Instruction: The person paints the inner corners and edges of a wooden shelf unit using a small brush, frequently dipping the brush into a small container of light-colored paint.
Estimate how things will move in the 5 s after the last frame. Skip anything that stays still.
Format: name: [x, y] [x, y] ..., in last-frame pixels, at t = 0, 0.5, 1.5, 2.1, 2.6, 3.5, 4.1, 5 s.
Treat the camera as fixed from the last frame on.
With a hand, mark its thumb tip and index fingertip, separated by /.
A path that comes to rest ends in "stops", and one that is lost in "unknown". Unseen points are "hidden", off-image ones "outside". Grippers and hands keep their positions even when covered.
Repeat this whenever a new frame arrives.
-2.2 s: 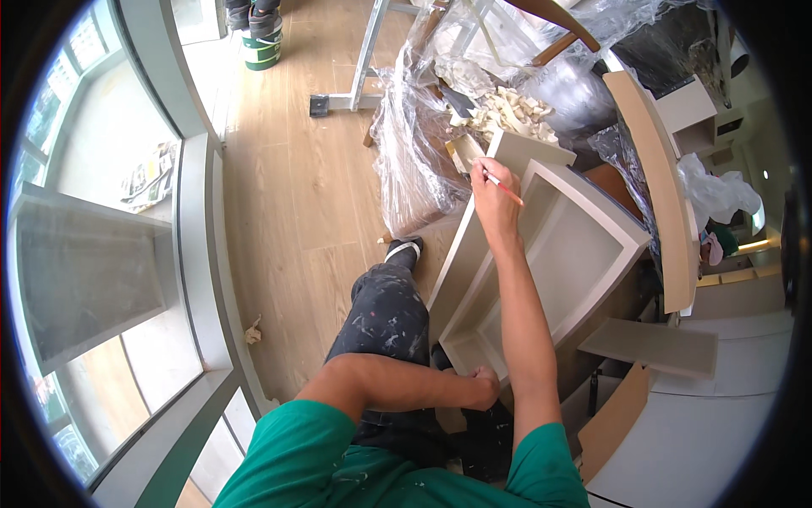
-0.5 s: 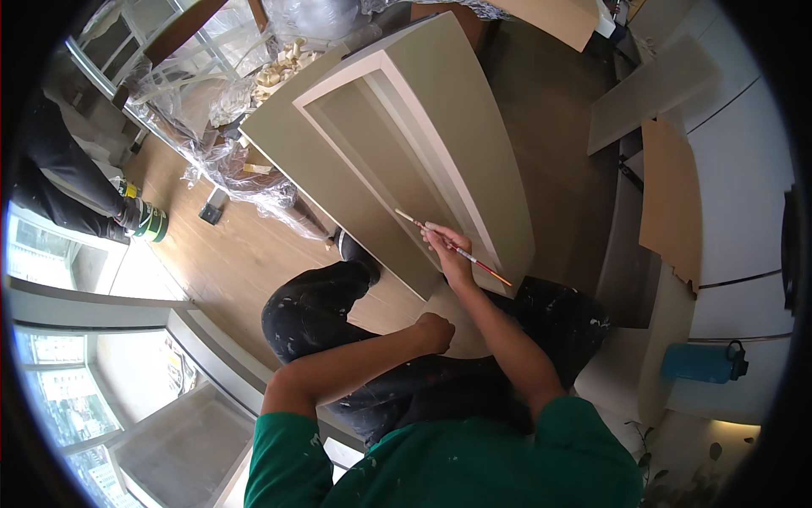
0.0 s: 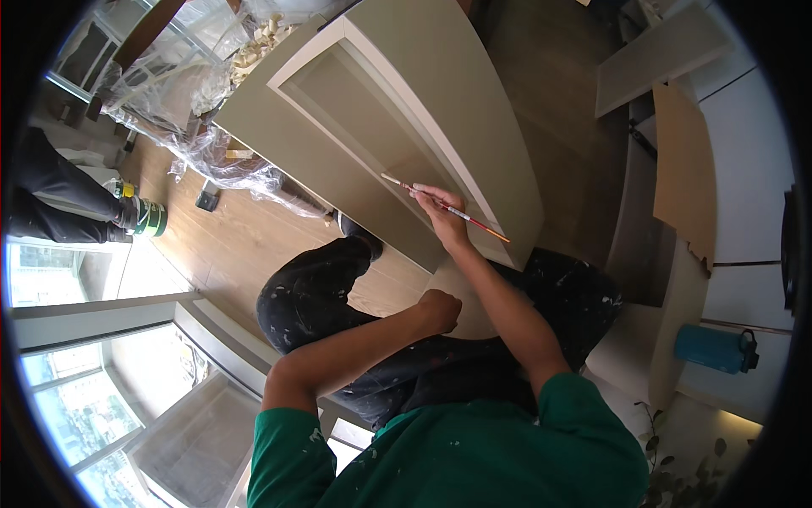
thin red-handled paintbrush: [445, 207] [453, 215] [447, 210] [457, 224] [460, 229] [462, 229] [454, 224] [449, 213]
right hand: [418, 194]/[414, 186] [426, 202]/[424, 193] [415, 198]/[413, 192] [430, 213]/[431, 208] [431, 215]/[432, 208] [436, 218]/[435, 213] [425, 210]/[425, 203] [417, 200]/[417, 195]

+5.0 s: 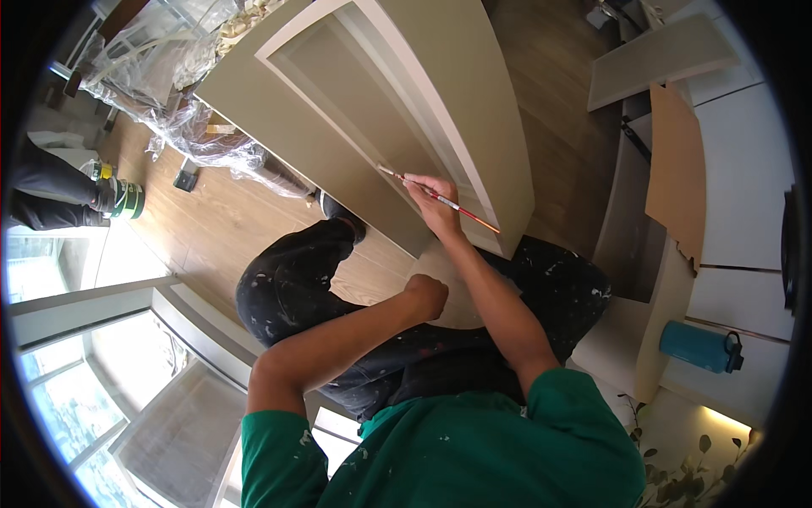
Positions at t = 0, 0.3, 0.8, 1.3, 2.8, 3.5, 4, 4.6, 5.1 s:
thin red-handled paintbrush: [439, 197] [445, 207] [450, 213] [451, 209] [546, 348] [352, 163] [232, 132] [251, 93] [268, 105]
left hand: [438, 313]/[432, 297] [438, 313]/[432, 297] [437, 313]/[432, 296] [438, 312]/[433, 297] [409, 202]/[416, 164] [476, 265]/[476, 247] [506, 268]/[497, 256] [511, 269]/[504, 256] [485, 273]/[489, 260]
right hand: [407, 182]/[406, 177] [417, 194]/[416, 188] [422, 201]/[422, 196] [424, 198]/[425, 193] [532, 341]/[539, 328] [294, 157]/[283, 137] [219, 134]/[221, 130] [226, 109]/[230, 107] [235, 117]/[237, 114]

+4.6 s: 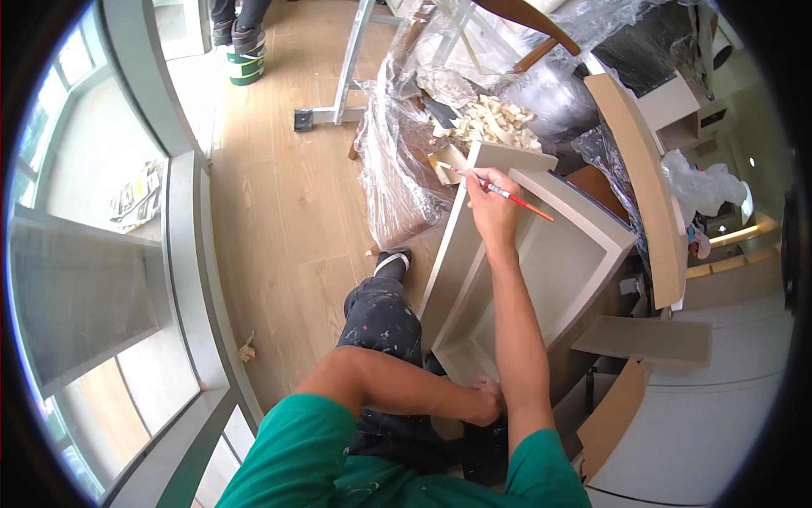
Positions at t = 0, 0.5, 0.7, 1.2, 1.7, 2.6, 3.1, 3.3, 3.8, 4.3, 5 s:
thin red-handled paintbrush: [495, 189] [497, 212] [482, 218] [499, 301] [468, 379] [456, 366] [461, 371] stops
left hand: [473, 415]/[471, 405] [453, 407]/[460, 401] [445, 403]/[452, 396] [437, 415]/[444, 408] [419, 429]/[423, 423] [420, 431]/[433, 420] stops
right hand: [472, 173]/[470, 174] [476, 189]/[474, 187] [466, 194]/[467, 191] [489, 280]/[490, 268] [460, 363]/[461, 356] [446, 359]/[445, 355] [450, 360]/[449, 355] [449, 359]/[448, 353] [450, 357]/[448, 351] [447, 361]/[447, 356] [450, 356]/[451, 349]

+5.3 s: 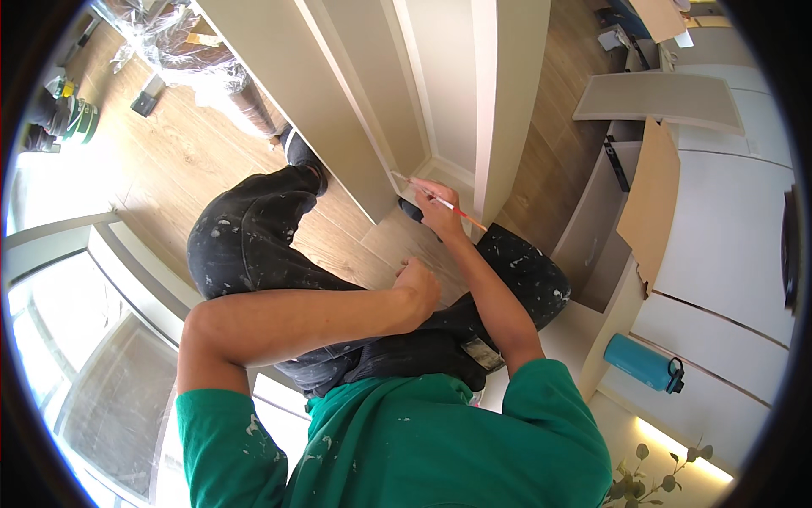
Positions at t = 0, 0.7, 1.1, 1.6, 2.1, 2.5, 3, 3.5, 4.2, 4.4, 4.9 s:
thin red-handled paintbrush: [440, 199] [440, 211] [438, 210] [431, 214] [431, 212] [431, 210] [443, 213] [442, 213] [217, 56] [216, 36] outside
left hand: [407, 314]/[421, 285] [403, 320]/[416, 291] [404, 316]/[417, 287] [405, 315]/[426, 281] [403, 320]/[421, 287] [405, 317]/[418, 289] [407, 316]/[419, 287] [410, 307]/[415, 291] [447, 287]/[444, 273] stops
right hand: [418, 192]/[415, 181] [421, 200]/[418, 189] [420, 199]/[417, 190] [416, 207]/[415, 200] [418, 205]/[416, 198] [416, 204]/[415, 196] [424, 206]/[424, 199] [422, 197]/[417, 185] [196, 47]/[199, 40] [198, 33]/[213, 36] [216, 12]/[214, 16]

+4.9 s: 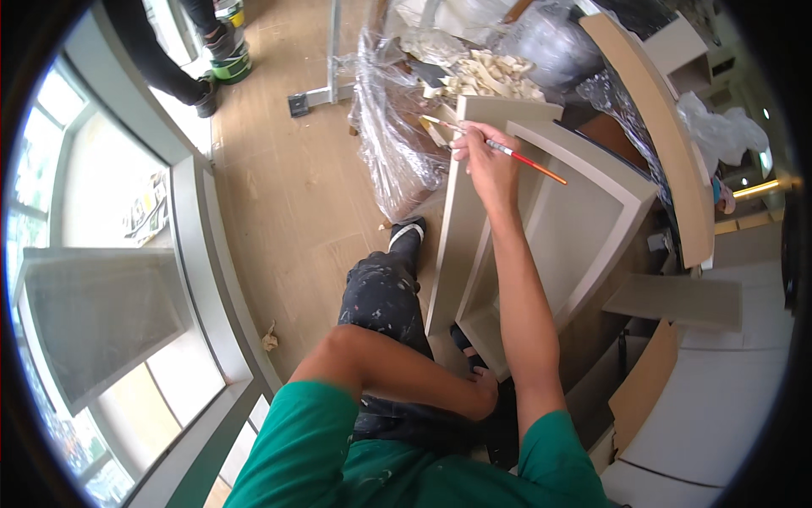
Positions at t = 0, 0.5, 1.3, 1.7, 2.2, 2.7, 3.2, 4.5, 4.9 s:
thin red-handled paintbrush: [497, 146] [506, 323] [489, 340] [486, 338] [483, 342] [480, 342] [487, 333] [480, 344] [488, 342]
left hand: [469, 407]/[470, 394] [445, 406]/[448, 399] [445, 405]/[452, 395] [450, 404]/[457, 393] [446, 403]/[457, 392] [447, 404]/[455, 392] [445, 405]/[457, 391] [442, 406]/[448, 395] [439, 407]/[446, 395]
right hand: [468, 130]/[459, 126] [500, 315]/[502, 297] [483, 327]/[485, 318] [480, 326]/[481, 318] [477, 328]/[478, 322] [475, 331]/[475, 325] [480, 319]/[483, 310] [473, 333]/[474, 328] [480, 329]/[481, 323]

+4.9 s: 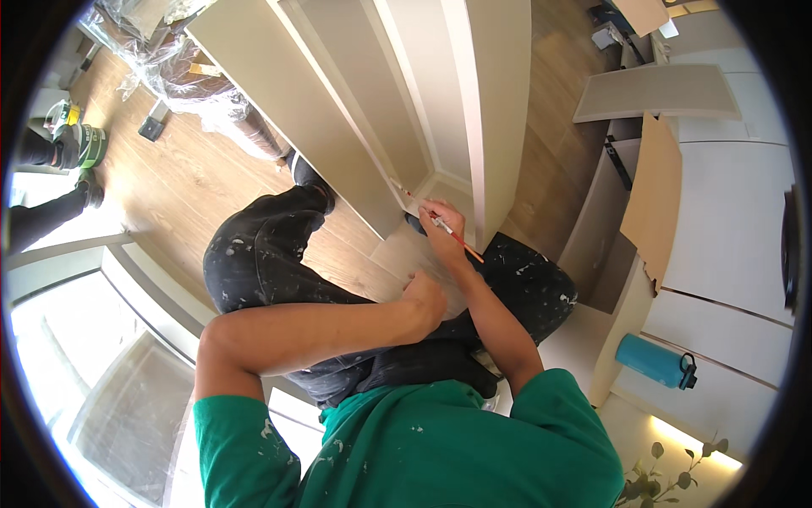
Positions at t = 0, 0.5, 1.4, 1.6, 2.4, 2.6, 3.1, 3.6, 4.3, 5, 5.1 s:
thin red-handled paintbrush: [439, 221] [435, 197] [174, 28] [181, 31] [182, 17] [186, 23] outside [402, 130] [445, 191] stops
left hand: [421, 318]/[424, 300] [424, 319]/[422, 311] [454, 296]/[451, 281] [456, 296]/[451, 278] [454, 294]/[448, 279] [455, 295]/[449, 278] [455, 293]/[449, 279] [445, 318]/[443, 303] [434, 334]/[428, 316] stops
right hand: [422, 211]/[421, 204] [411, 189]/[402, 174] [175, 43]/[176, 41] [187, 34]/[183, 33] [189, 26]/[189, 24] [194, 30]/[194, 27] [181, 22]/[191, 11] [371, 133]/[354, 122] [429, 199]/[429, 197] stops

